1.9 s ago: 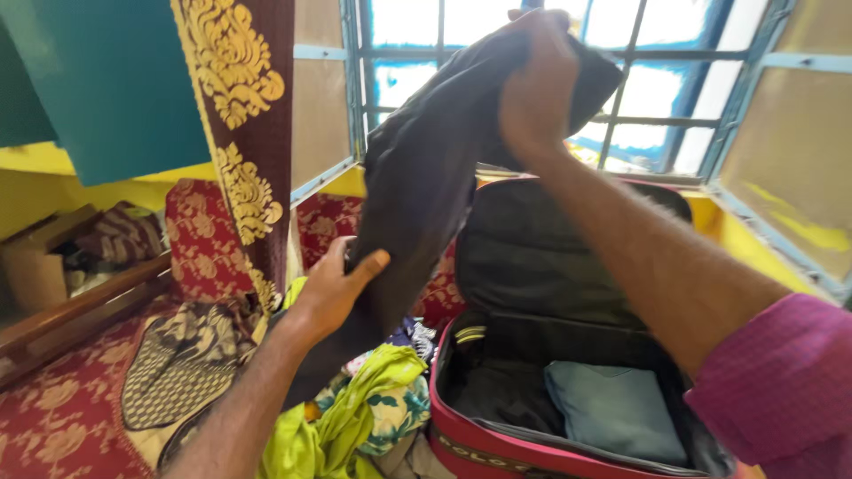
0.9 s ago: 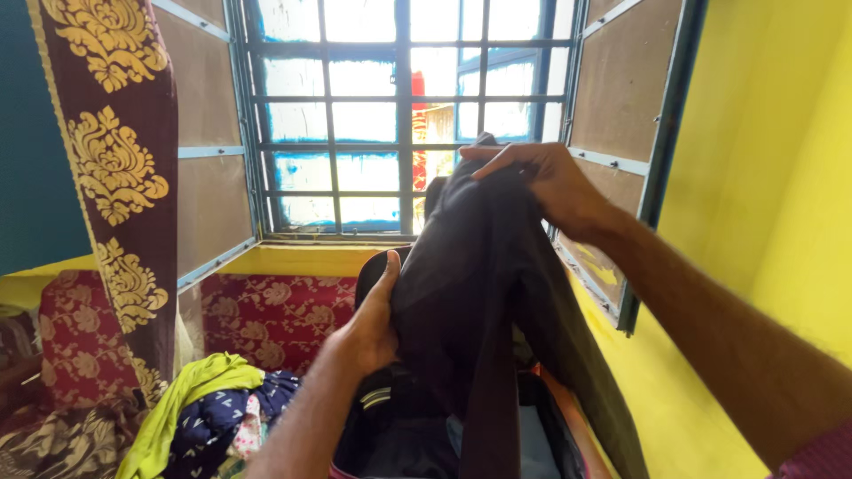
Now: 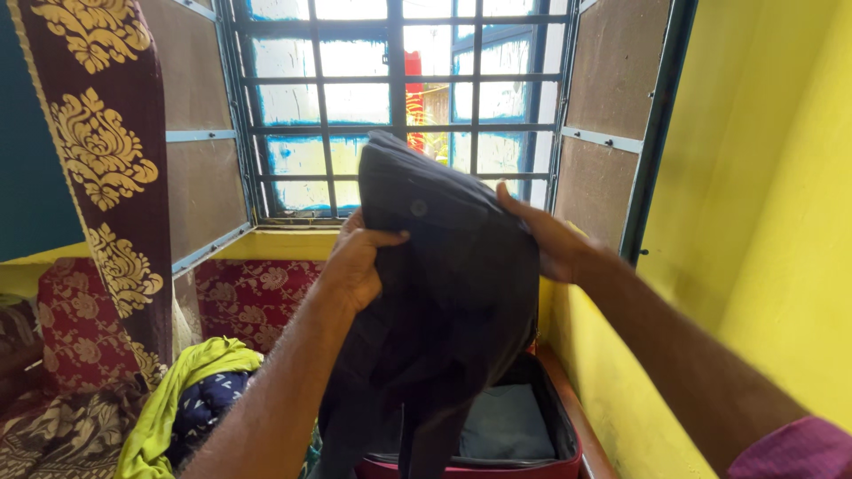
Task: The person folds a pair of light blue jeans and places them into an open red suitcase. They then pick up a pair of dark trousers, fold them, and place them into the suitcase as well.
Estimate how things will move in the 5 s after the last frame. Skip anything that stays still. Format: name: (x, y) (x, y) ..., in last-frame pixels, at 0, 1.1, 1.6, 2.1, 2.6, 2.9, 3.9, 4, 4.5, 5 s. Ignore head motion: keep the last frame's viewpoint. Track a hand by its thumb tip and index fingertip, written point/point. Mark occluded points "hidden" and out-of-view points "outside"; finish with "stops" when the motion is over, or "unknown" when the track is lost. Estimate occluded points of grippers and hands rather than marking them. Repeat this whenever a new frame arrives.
dark cargo trousers: (433, 313) (406, 343) (432, 311) (462, 305) (445, 311) (434, 302) (448, 309) (432, 316) (438, 311) (434, 300)
left hand: (406, 235)/(396, 201) (416, 188)/(421, 177) (346, 172)/(355, 181) (336, 158)/(348, 169) (336, 159)/(336, 158) (319, 156)/(335, 155) (444, 148)/(460, 139) (438, 153)/(456, 140) (421, 178)/(415, 174) (407, 150)/(354, 122)
right hand: (495, 188)/(479, 207) (474, 270)/(468, 215) (537, 215)/(558, 200) (570, 173)/(579, 127) (554, 197)/(567, 182) (600, 183)/(604, 176) (450, 152)/(456, 154) (435, 163)/(439, 156) (480, 135)/(490, 131) (472, 166)/(474, 153)

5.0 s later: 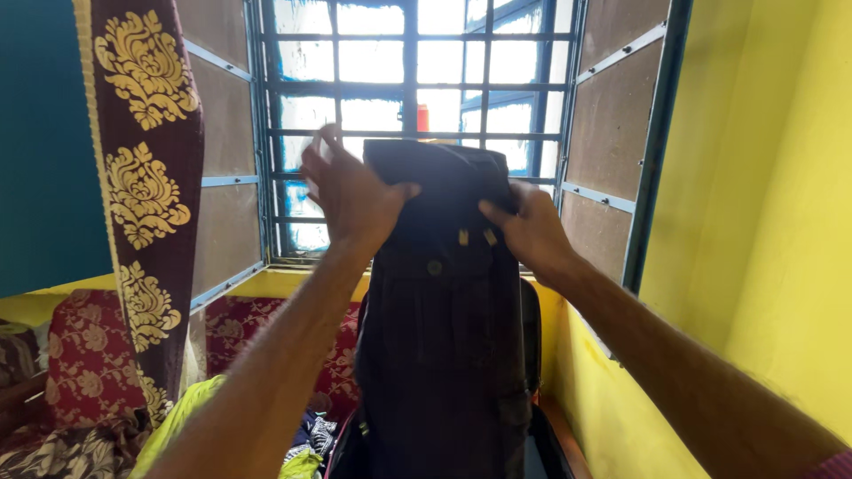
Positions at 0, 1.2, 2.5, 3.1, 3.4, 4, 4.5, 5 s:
dark cargo trousers: (443, 339) (488, 309) (508, 305) (458, 310) (428, 346) (415, 356) (455, 352) (473, 312)
left hand: (422, 195)/(374, 168) (397, 246)/(399, 299) (453, 296)/(461, 341) (407, 247)/(385, 225) (394, 221)/(397, 221) (449, 240)/(453, 239) (439, 249)/(432, 246) (401, 310)/(412, 313)
right hand: (482, 211)/(484, 199) (537, 176)/(542, 161) (541, 169)/(553, 158) (577, 207)/(585, 193) (566, 269)/(566, 259) (481, 262)/(471, 267) (445, 248)/(445, 238) (541, 203)/(533, 198)

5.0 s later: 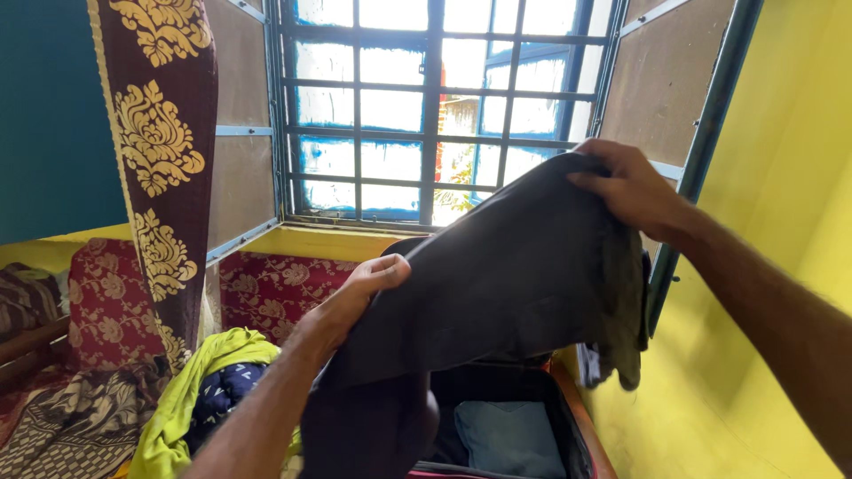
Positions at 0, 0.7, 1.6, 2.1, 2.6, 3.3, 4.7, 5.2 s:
dark cargo trousers: (493, 286) (536, 268) (543, 248) (554, 255) (552, 245) (485, 297) (548, 264) (549, 279)
left hand: (419, 280)/(429, 284) (453, 313)/(436, 295) (430, 313)/(415, 308) (533, 378)/(474, 327) (399, 307)/(383, 313) (331, 258)/(313, 210) (476, 352)/(483, 365) (521, 350)/(521, 342)
right hand: (572, 175)/(563, 169) (572, 140)/(560, 130) (607, 108)/(590, 94) (593, 99)/(585, 81) (636, 125)/(618, 116) (601, 226)/(607, 234) (542, 177)/(540, 179) (539, 180)/(539, 179)

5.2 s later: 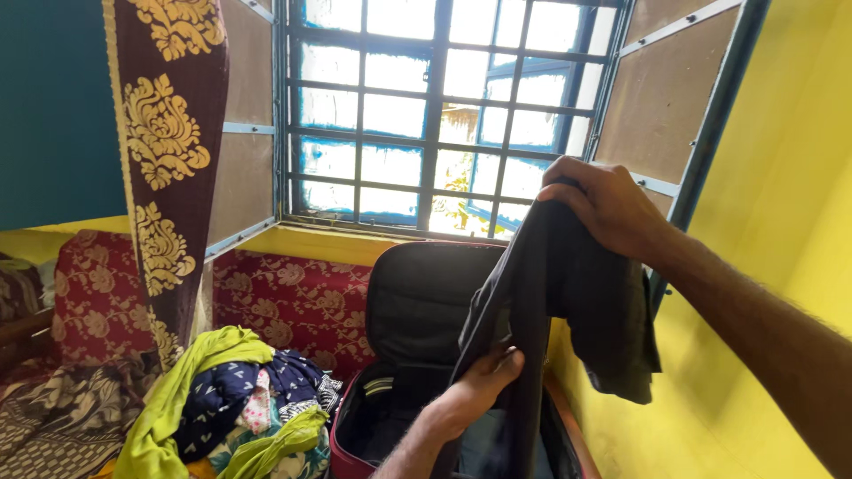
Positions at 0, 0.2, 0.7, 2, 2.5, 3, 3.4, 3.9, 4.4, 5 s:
dark cargo trousers: (552, 286) (558, 295) (553, 282) (464, 315) (409, 308) (391, 331) (363, 344) (330, 471) outside outside
left hand: (520, 355)/(519, 347) (515, 376)/(512, 363) (452, 368)/(433, 353) (320, 246)/(315, 239) (287, 195)/(274, 188) (258, 202)/(245, 198) (230, 251)/(216, 248) (219, 390)/(210, 376) (148, 471)/(135, 457) (310, 447)/(311, 439)
right hand: (549, 188)/(548, 187) (563, 184)/(562, 185) (587, 180)/(586, 178) (566, 253)/(587, 237) (537, 372)/(522, 343) (520, 360)/(519, 352) (506, 399)/(501, 379) outside/(489, 463) outside outside

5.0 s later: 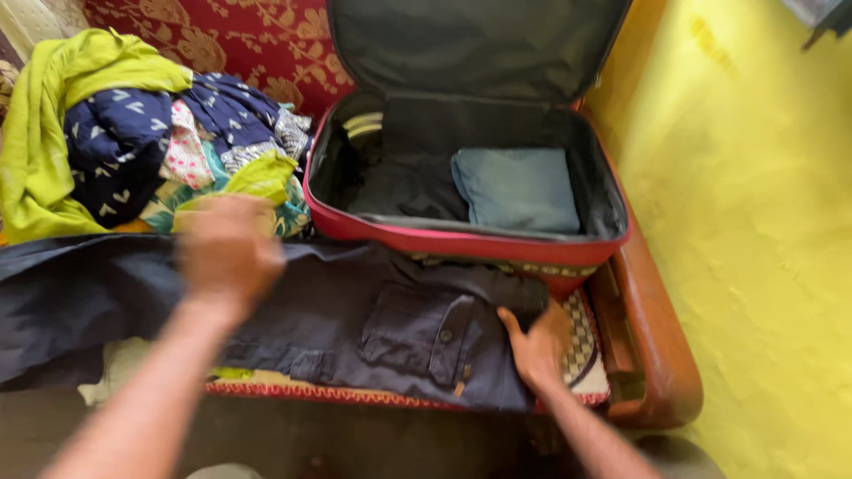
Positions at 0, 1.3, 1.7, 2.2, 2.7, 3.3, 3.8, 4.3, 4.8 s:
dark cargo trousers: (293, 317) (327, 340) (284, 339) stops
left hand: (263, 220)/(261, 209) (482, 350)/(483, 308) (443, 335)/(450, 301) (386, 322)/(391, 282) stops
right hand: (500, 312)/(546, 297) (543, 307)/(574, 313) (439, 341)/(445, 312) (417, 329)/(408, 295) (418, 328)/(410, 294) (418, 329)/(409, 293) (413, 326)/(402, 291) stops

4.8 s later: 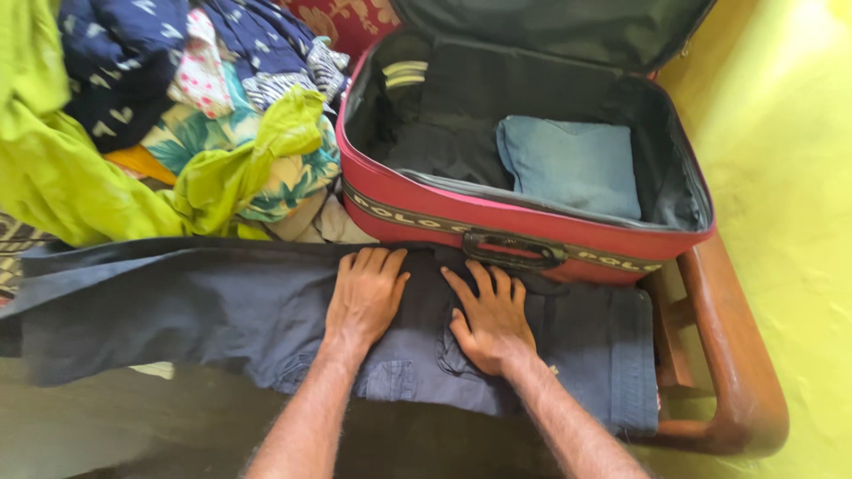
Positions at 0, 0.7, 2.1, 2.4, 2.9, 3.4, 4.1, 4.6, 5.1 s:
dark cargo trousers: (304, 313) (298, 315) (343, 337) (420, 286) (631, 23) outside (308, 239) (322, 254) (305, 250)
left hand: (406, 279)/(403, 255) (402, 267)/(390, 257) (239, 181)/(250, 208) (350, 48)/(395, 73) (546, 243)/(505, 191) outside (333, 274)/(328, 225) (288, 252)/(295, 217) (151, 200)/(174, 164)
right hand: (454, 318)/(447, 271) (425, 275)/(432, 262) (294, 253)/(341, 198) (369, 128)/(385, 65) outside outside (527, 234)/(554, 217) (617, 297)/(581, 273) (635, 291)/(615, 281)

